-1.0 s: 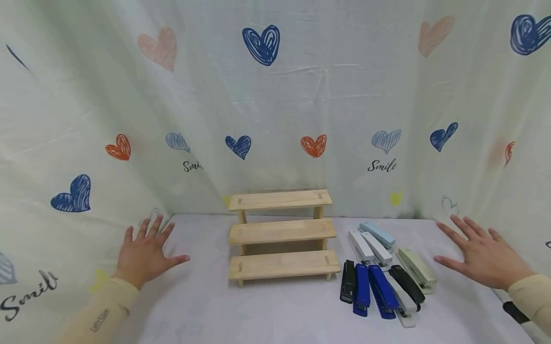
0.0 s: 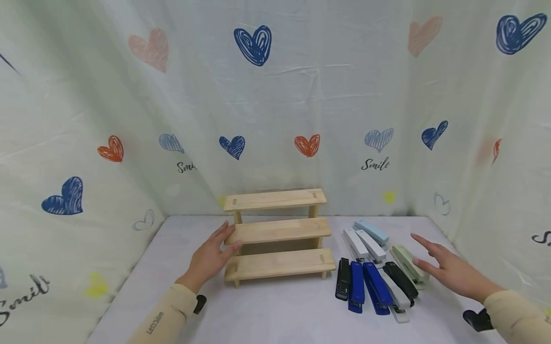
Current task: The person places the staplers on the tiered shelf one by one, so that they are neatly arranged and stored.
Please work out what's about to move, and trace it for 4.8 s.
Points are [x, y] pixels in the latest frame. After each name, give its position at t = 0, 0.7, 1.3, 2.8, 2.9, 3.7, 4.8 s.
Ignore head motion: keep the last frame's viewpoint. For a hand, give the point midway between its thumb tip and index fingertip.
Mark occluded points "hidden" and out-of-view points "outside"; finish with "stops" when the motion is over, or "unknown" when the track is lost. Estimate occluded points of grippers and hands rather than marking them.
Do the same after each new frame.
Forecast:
pale green stapler: [409, 266] [409, 266] [407, 264] [314, 196] [303, 194] [246, 197] [247, 198]
right hand: [412, 249] [410, 266] [411, 267] [314, 194] [301, 192] [237, 194] [300, 198]

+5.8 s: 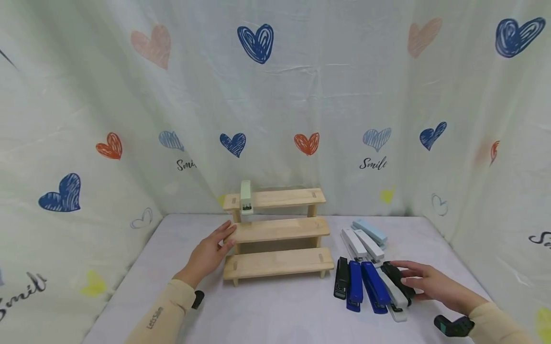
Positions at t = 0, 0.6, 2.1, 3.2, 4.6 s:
black stapler: [397, 282] [395, 281] [401, 281] [401, 260] [279, 192]
right hand: [397, 275] [399, 283] [401, 280] [400, 257] [274, 186]

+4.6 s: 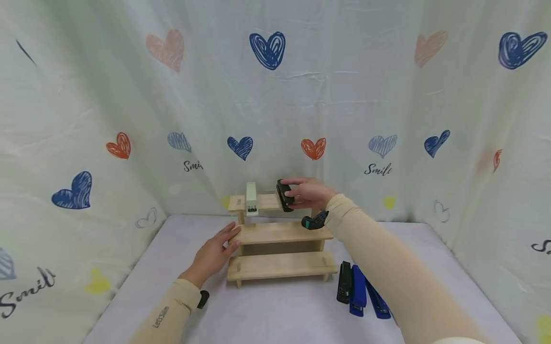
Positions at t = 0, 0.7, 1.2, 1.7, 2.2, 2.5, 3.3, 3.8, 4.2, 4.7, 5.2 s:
right hand: [280, 188] [271, 190] [271, 190] [283, 190] [351, 217] [388, 257] [391, 295] [391, 296] [393, 295] stops

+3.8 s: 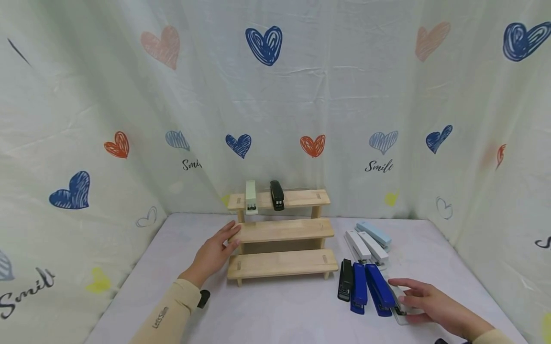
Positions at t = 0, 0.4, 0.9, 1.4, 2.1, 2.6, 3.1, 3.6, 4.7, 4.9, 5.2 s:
light grey stapler: [396, 295] [397, 295] [397, 296] [398, 297] [400, 299] [414, 284] [374, 225] [315, 194] [304, 195] stops
right hand: [392, 294] [395, 294] [396, 297] [397, 297] [403, 296] [418, 280] [375, 218] [315, 186] [302, 185] stops

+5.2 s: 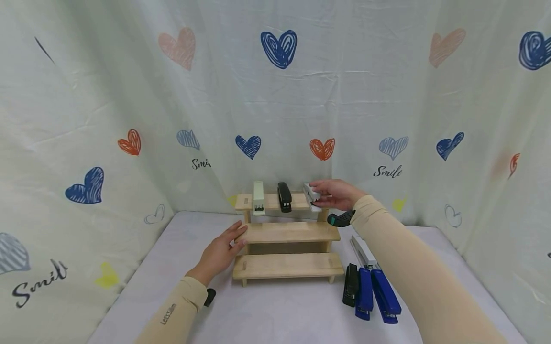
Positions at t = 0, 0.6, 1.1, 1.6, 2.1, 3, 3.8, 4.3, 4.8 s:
right hand: [310, 187] [321, 190] [367, 231] [396, 277] [391, 292] [388, 292] [386, 294] [385, 293] [391, 295]

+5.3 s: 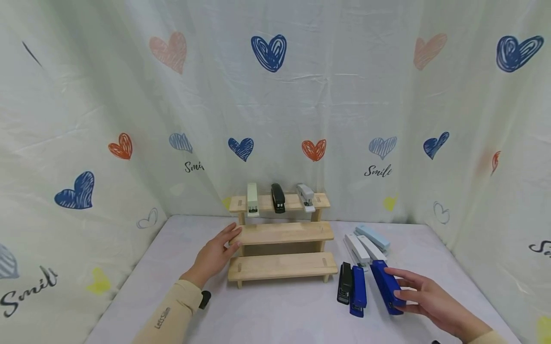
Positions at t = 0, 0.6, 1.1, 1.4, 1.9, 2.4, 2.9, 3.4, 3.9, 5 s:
large blue stapler: [387, 286] [368, 265] [330, 249] [299, 242] [265, 236] [258, 236] stops
right hand: [389, 284] [369, 261] [329, 243] [297, 236] [260, 232] [253, 233] [251, 231] [251, 231] [251, 231] [329, 246]

